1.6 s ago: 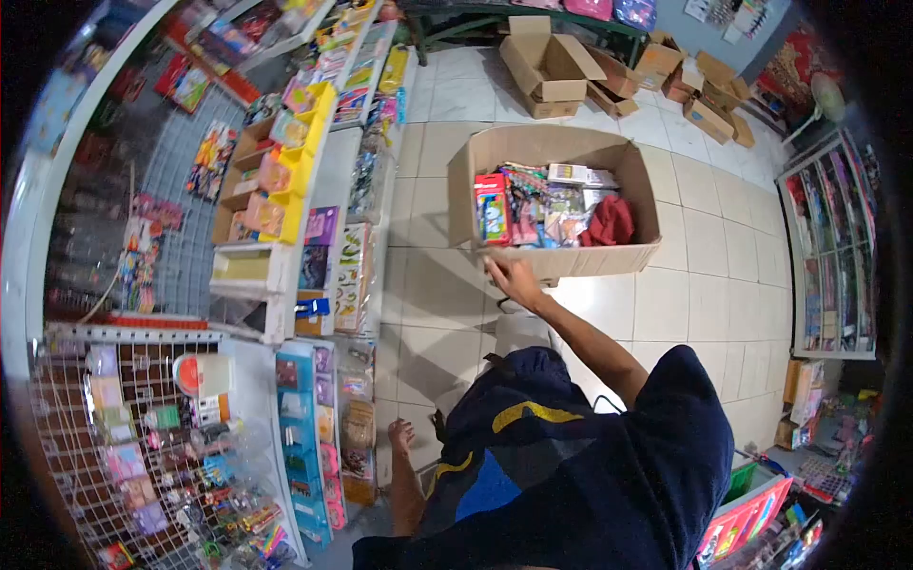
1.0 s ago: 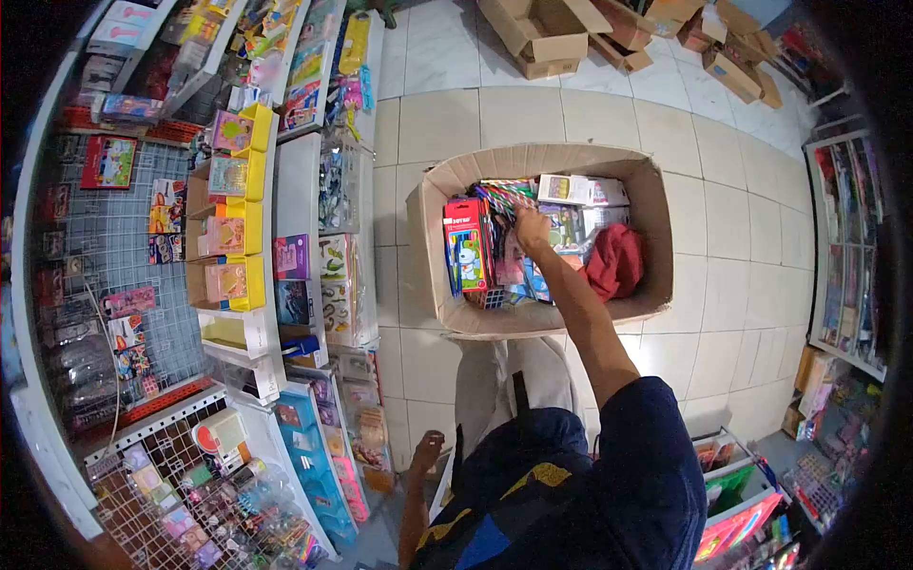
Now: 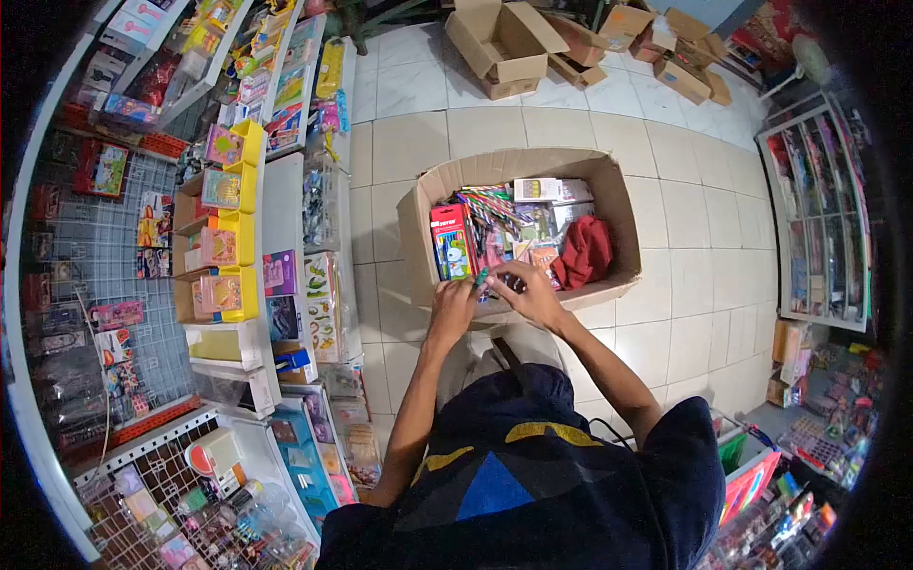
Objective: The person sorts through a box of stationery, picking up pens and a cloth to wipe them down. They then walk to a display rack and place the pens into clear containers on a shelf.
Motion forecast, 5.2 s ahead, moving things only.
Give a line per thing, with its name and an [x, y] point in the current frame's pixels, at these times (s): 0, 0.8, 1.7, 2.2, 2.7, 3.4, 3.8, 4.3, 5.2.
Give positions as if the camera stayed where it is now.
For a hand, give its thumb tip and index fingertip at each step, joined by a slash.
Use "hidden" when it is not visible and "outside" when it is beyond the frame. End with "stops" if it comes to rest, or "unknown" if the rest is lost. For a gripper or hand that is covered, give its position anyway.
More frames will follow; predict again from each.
teal pen: [482, 278] [464, 267] stops
left hand: [480, 289]/[474, 282] [470, 269]/[461, 269] stops
right hand: [493, 282]/[496, 274] [511, 214]/[515, 215] [490, 215]/[495, 199] [498, 254]/[506, 227] [476, 227]/[487, 204] [486, 226]/[495, 210] [473, 224]/[474, 202] [463, 220]/[470, 213] [516, 233]/[520, 221]

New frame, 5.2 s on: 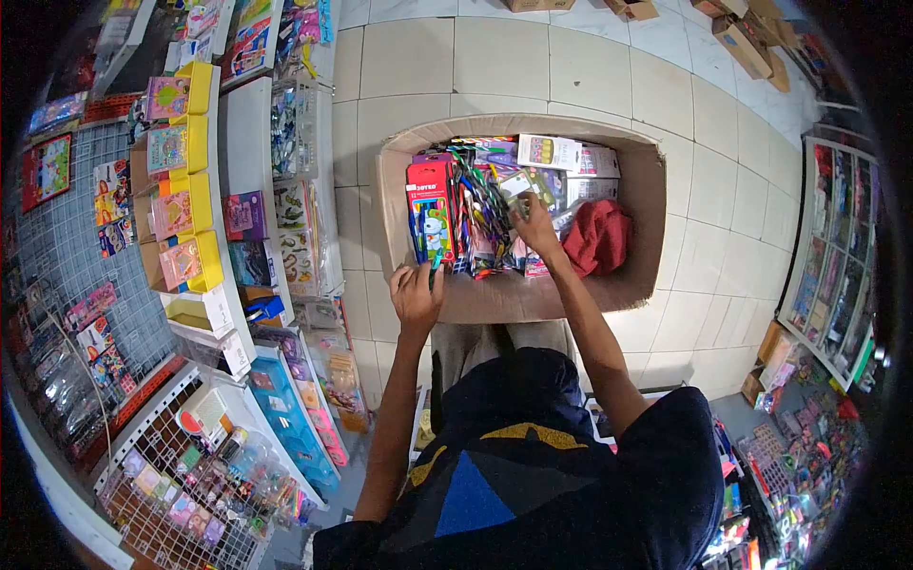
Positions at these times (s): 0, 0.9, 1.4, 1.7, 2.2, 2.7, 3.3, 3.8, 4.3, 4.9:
teal pen: [437, 261] [498, 252] [281, 437] [291, 511] hidden hidden hidden hidden hidden hidden
left hand: [440, 269]/[431, 266] [482, 282]/[481, 269] [279, 426]/[272, 426] [286, 507]/[287, 506] [264, 514]/[267, 515] [341, 435]/[340, 428] [333, 376]/[332, 368] [398, 385]/[396, 379] [399, 374]/[398, 368] [408, 375]/[406, 367]
right hand: [513, 210]/[521, 194] [503, 247]/[502, 247] [511, 261]/[506, 254] [484, 238]/[483, 228] [412, 329]/[413, 315] [508, 360]/[513, 350] [514, 222]/[518, 214] [505, 197]/[509, 189] [500, 218]/[505, 210] [508, 200]/[508, 189]

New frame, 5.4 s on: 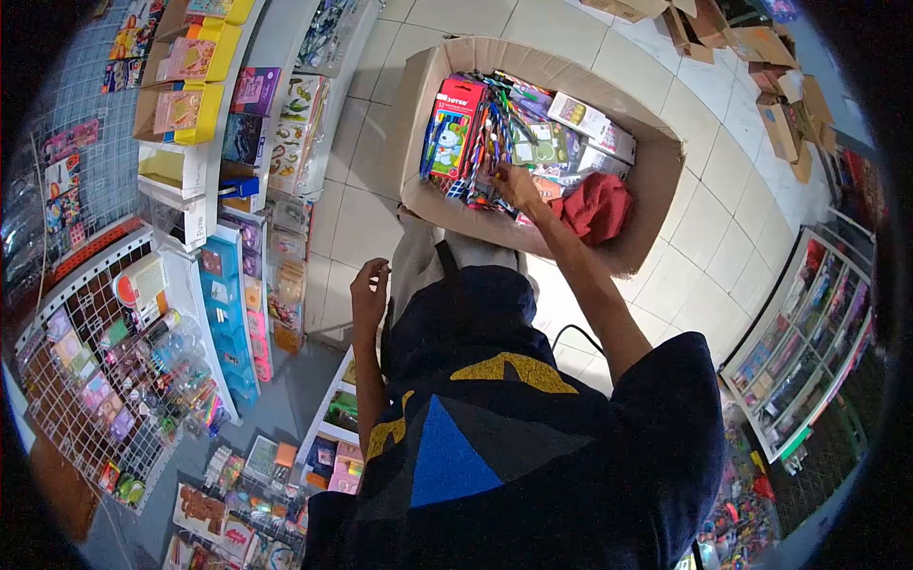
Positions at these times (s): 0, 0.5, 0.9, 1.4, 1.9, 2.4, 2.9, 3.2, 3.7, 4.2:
bunch of striped pens (pink, yellow, orange, green): [494, 168] [462, 182] [370, 209] [352, 248] [381, 218] [390, 218] [369, 233] [385, 224] [416, 205] [402, 192]
left hand: [387, 267]/[386, 261] [476, 193]/[463, 178] [379, 201]/[386, 217] [349, 234]/[367, 232] [379, 200]/[399, 189] [383, 200]/[403, 200] [368, 214]/[383, 212] [381, 203]/[397, 197] [418, 183]/[434, 189] [393, 156]/[405, 186]
right hand: [491, 179]/[494, 171] [467, 184]/[461, 177] [485, 196]/[476, 185] [478, 209]/[482, 203] [449, 184]/[453, 179] [501, 162]/[512, 162] [515, 168]/[524, 169] [489, 161]/[489, 158] [476, 190]/[480, 169] [607, 204]/[621, 201]

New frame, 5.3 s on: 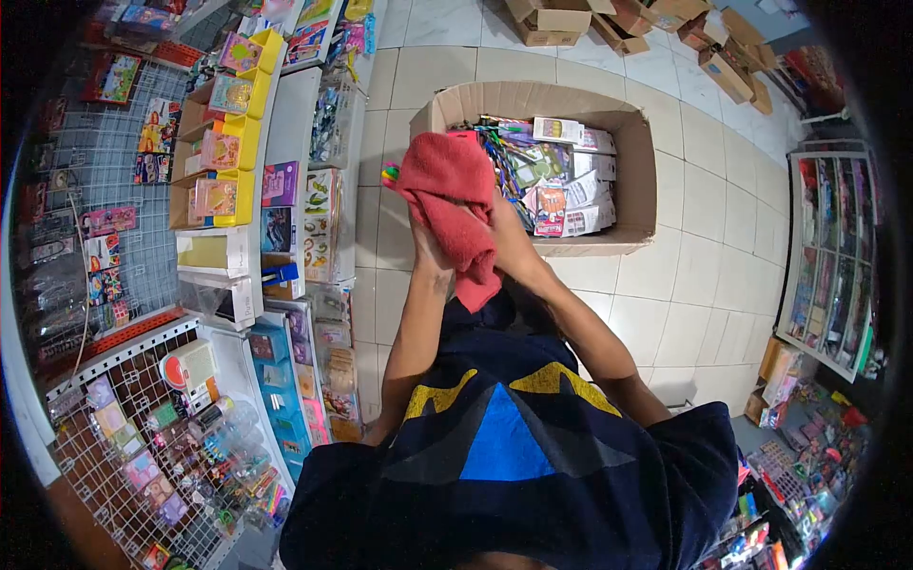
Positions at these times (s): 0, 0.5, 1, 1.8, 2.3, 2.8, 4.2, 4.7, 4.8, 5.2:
red cloth: [454, 202] [546, 172] [472, 184] [449, 179] [530, 199] [575, 191] stops
bunch of striped pens (pink, yellow, orange, green): [395, 178] [408, 183] [404, 176] [397, 165] [388, 192] [303, 347] [210, 488] hidden hidden hidden
left hand: [416, 186]/[439, 168] [425, 162]/[422, 184] [483, 236]/[474, 204] [412, 158]/[426, 140] [354, 174]/[383, 157] [283, 331]/[297, 339] [208, 480]/[213, 477] [276, 387]/[277, 391] [294, 352]/[291, 354] [377, 260]/[368, 257]
right hand: [456, 210]/[461, 185] [573, 177]/[543, 169] [446, 195]/[465, 159] [435, 204]/[438, 175] [549, 222]/[550, 183] [488, 185]/[486, 159] [404, 307]/[404, 299] [442, 305]/[441, 295] [495, 258]/[494, 250] [534, 178]/[534, 177]

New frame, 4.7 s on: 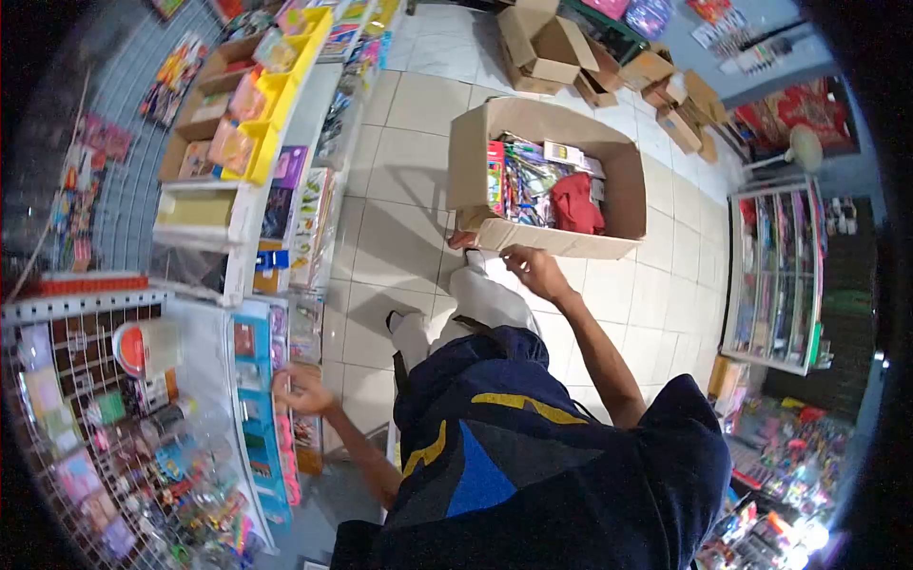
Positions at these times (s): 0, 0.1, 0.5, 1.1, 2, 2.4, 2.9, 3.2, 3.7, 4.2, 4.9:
bunch of striped pens (blue, yellow, green): hidden hidden hidden hidden hidden hidden hidden [554, 177] [538, 178] [500, 208] [512, 168]
left hand: [288, 368]/[288, 373] [335, 311]/[329, 315] [467, 208]/[459, 203] [470, 272]/[463, 270] [494, 240]/[489, 237] [492, 242]/[486, 241] [498, 245]/[493, 241] [525, 194]/[516, 191] [534, 162]/[534, 167] [492, 196]/[490, 195] [512, 155]/[512, 154]
right hand: [511, 264]/[508, 256] [552, 228]/[549, 223] [550, 187]/[547, 187] [511, 174]/[518, 174] [512, 177]/[522, 178] [542, 167]/[543, 169] [534, 168]/[534, 170] [547, 177]/[550, 184] [566, 188]/[559, 196] [525, 157]/[525, 145] [568, 155]/[567, 157]

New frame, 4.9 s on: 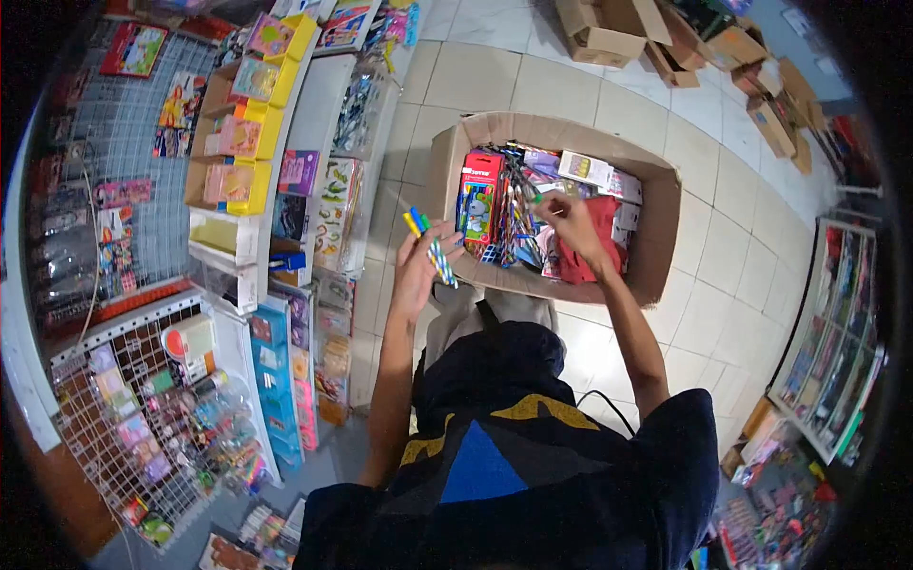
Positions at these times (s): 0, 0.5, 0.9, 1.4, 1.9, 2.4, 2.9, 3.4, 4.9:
red cloth: [591, 239] [591, 239] [585, 237] [555, 254] [423, 267] [429, 333] [414, 251] [455, 232] [473, 324]
bunch of striped pens (blue, yellow, green): [431, 247] [483, 247] [440, 243] [441, 238] [400, 217] [365, 266] [428, 312] [352, 276] [391, 250]
left hand: [429, 232]/[440, 223] [480, 232]/[494, 225] [429, 217]/[443, 227] [417, 209]/[444, 207] [420, 252]/[426, 220] [341, 243]/[372, 236] [401, 248]/[443, 219] [351, 252]/[371, 263] [356, 221]/[381, 226]
right hand: [536, 210]/[538, 211] [508, 231]/[515, 218] [586, 251]/[603, 242] [607, 241]/[584, 215] [418, 272]/[433, 235] [438, 335]/[450, 300] [416, 265]/[429, 229] [500, 244]/[477, 196] [486, 302]/[492, 278]

